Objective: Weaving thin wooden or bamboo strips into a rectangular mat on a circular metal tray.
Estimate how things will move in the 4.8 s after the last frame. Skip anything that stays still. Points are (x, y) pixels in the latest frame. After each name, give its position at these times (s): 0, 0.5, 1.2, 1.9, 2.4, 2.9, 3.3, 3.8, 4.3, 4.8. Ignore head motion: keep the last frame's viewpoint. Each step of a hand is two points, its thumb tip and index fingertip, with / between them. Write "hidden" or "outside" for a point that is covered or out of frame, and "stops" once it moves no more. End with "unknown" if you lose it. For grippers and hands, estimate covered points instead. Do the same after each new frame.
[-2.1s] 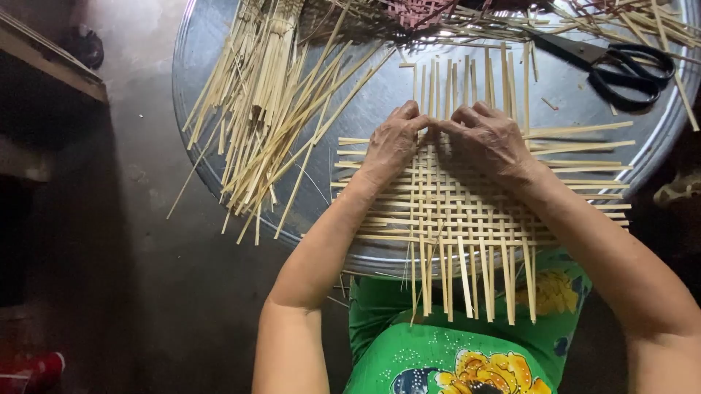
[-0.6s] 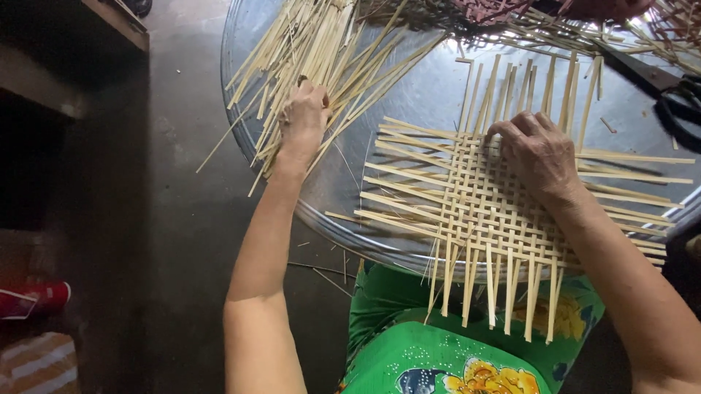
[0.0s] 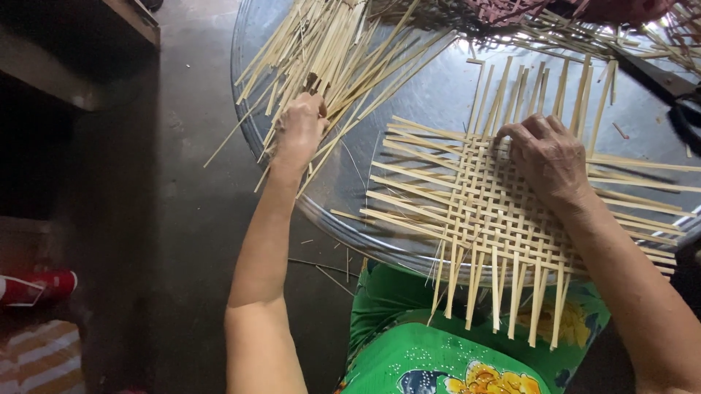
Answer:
woven bamboo mat: (517, 202) (517, 205) (527, 202) (527, 202) (527, 202) (527, 202) (526, 203) (539, 202) (548, 208) (546, 205)
single thin bamboo strip: hidden (323, 112) (533, 114) outside (585, 140) (584, 143) (583, 145) (587, 143) (613, 171) (593, 164)
left hand: (327, 123)/(322, 113) (320, 107)/(326, 98) (469, 133)/(477, 128) (470, 88)/(483, 97) (488, 82)/(498, 83) (492, 69)/(500, 66) (489, 82)/(496, 72) (495, 59)/(500, 48) (485, 114)/(483, 90) (520, 191)/(515, 133)
right hand: (517, 137)/(504, 132) (519, 137)/(506, 131) (573, 112)/(555, 112) outside (586, 140)/(575, 141) (589, 142)/(577, 142) (586, 142)/(576, 143) (588, 140)/(579, 141) (566, 153)/(556, 155) (559, 148)/(552, 142)

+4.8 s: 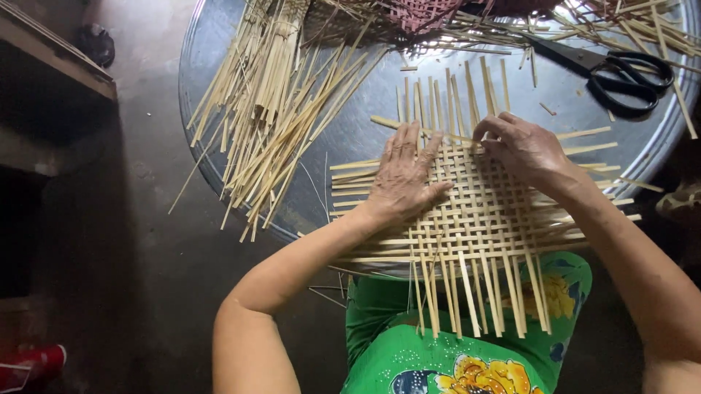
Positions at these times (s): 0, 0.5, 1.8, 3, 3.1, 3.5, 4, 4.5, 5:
woven bamboo mat: (471, 200) (466, 190) (462, 183) (455, 179) (451, 180) (450, 198) (445, 207) stops
single thin bamboo strip: (515, 151) (501, 136) (472, 119) (450, 118) (450, 122) (461, 141) (415, 124) (411, 116) (408, 114)
left hand: (457, 188)/(441, 134) (450, 172)/(418, 120) (445, 175)/(421, 125) (422, 134)/(421, 123) (417, 119)/(420, 120) (432, 125)/(433, 126) (414, 114)/(425, 117) (414, 117)/(415, 118) (412, 117)/(414, 120)
right hand: (483, 142)/(476, 137) (468, 133)/(457, 132) (440, 122)/(434, 123) (415, 138)/(422, 144) (413, 164)/(415, 162) (418, 191)/(425, 159) (438, 160)/(439, 161) (427, 87)/(431, 80) (412, 79)/(420, 81)

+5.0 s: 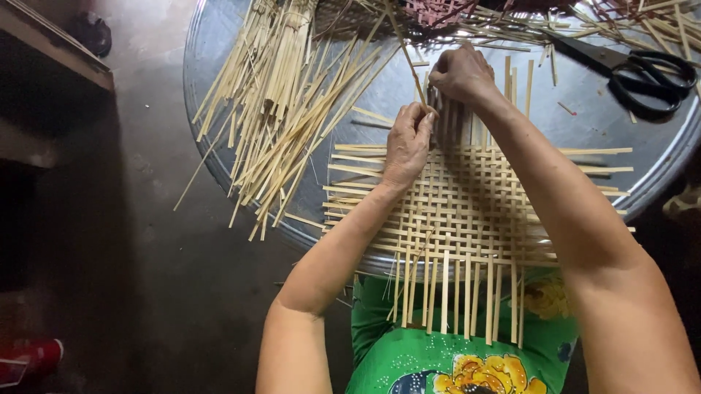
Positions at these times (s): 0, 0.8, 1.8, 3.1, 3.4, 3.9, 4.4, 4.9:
single thin bamboo strip: (427, 113) (426, 113) (483, 144) (462, 126) (469, 131) (483, 135) (476, 139) (471, 140)
left hand: (431, 116)/(433, 119) (426, 116)/(426, 118) (466, 144)/(470, 132) (452, 116)/(452, 118) (448, 115)/(444, 115) (450, 136)/(450, 141) (439, 173)/(423, 131) (439, 174)/(422, 134)
right hand: (429, 77)/(436, 78) (438, 56)/(437, 50) (489, 162)/(482, 160) (458, 99)/(461, 100) (464, 105)/(468, 103) (474, 124)/(468, 126) (477, 142)/(471, 133) (468, 139)/(466, 137)

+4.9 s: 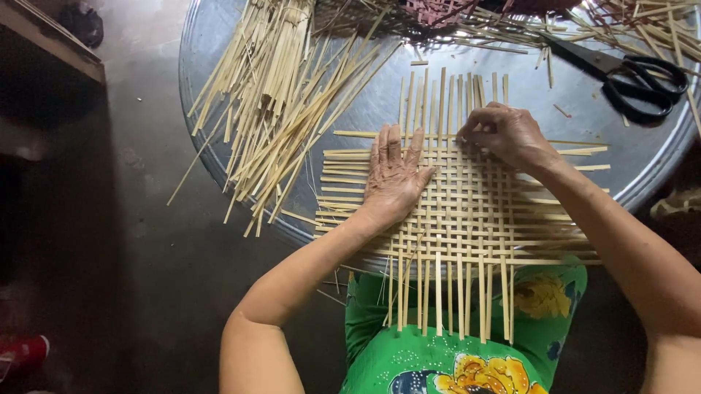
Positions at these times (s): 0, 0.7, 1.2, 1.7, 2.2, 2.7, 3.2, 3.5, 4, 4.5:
single thin bamboo strip: (469, 138) (464, 137) (469, 139) (469, 138) (472, 143) (471, 124) (470, 130) (473, 132) (481, 133) (485, 136)
left hand: (436, 171)/(420, 131) (438, 174)/(420, 132) (438, 174)/(421, 135) (441, 163)/(456, 144) (472, 126)/(470, 125) (468, 119)/(468, 120) (464, 131)/(458, 129) (460, 139)/(457, 133) (495, 146)/(499, 133) (507, 126)/(502, 129)
right hand: (465, 137)/(463, 135) (462, 137)/(457, 132) (466, 140)/(463, 135) (493, 149)/(489, 154) (500, 142)/(490, 149) (467, 95)/(475, 76) (481, 113)/(486, 113) (491, 114)/(483, 104) (510, 162)/(509, 163) (503, 104)/(496, 100)

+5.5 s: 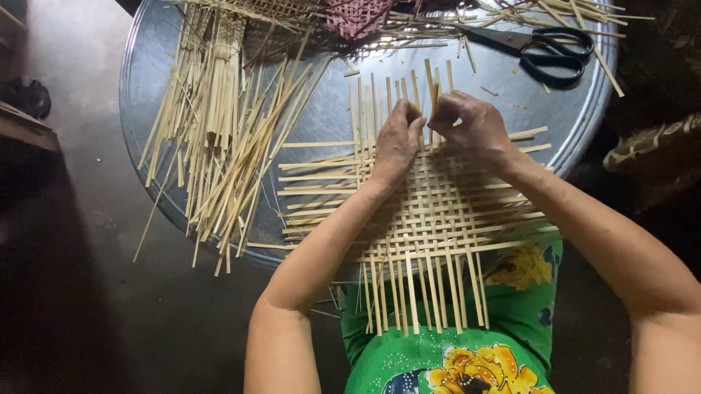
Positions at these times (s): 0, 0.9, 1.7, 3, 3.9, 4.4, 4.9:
left hand: (424, 116)/(419, 116) (456, 130)/(457, 125) (450, 113)/(448, 118) (430, 139)/(433, 131) (435, 150)/(435, 147) (435, 150)/(440, 147) (435, 154)/(445, 146)
right hand: (430, 125)/(435, 122) (468, 145)/(468, 142) (445, 107)/(451, 102) (457, 123)/(460, 119) (441, 116)/(452, 113) (435, 117)/(449, 118) (446, 125)/(456, 118)

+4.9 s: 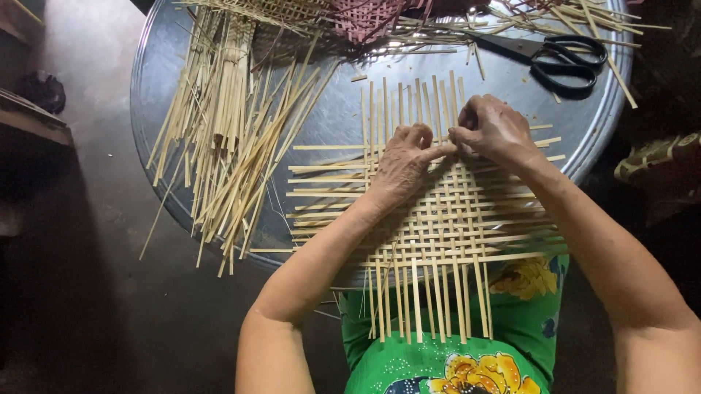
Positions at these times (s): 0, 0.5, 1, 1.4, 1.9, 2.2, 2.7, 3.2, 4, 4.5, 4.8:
left hand: (443, 162)/(453, 154) (447, 162)/(456, 154) (436, 157)/(453, 140) (415, 144)/(418, 133) (397, 160)/(399, 138) (400, 165)/(405, 141) (405, 166)/(408, 142) (406, 166)/(408, 143) (384, 163)/(392, 155) (381, 161)/(389, 149) (383, 160)/(387, 148)
right hand: (455, 133)/(464, 126) (454, 130)/(465, 126) (471, 105)/(475, 106) (451, 156)/(459, 143) (433, 164)/(435, 136) (430, 164)/(435, 137) (438, 163)/(434, 142) (438, 161)/(435, 143) (414, 166)/(416, 142) (417, 161)/(418, 136) (434, 165)/(449, 146)

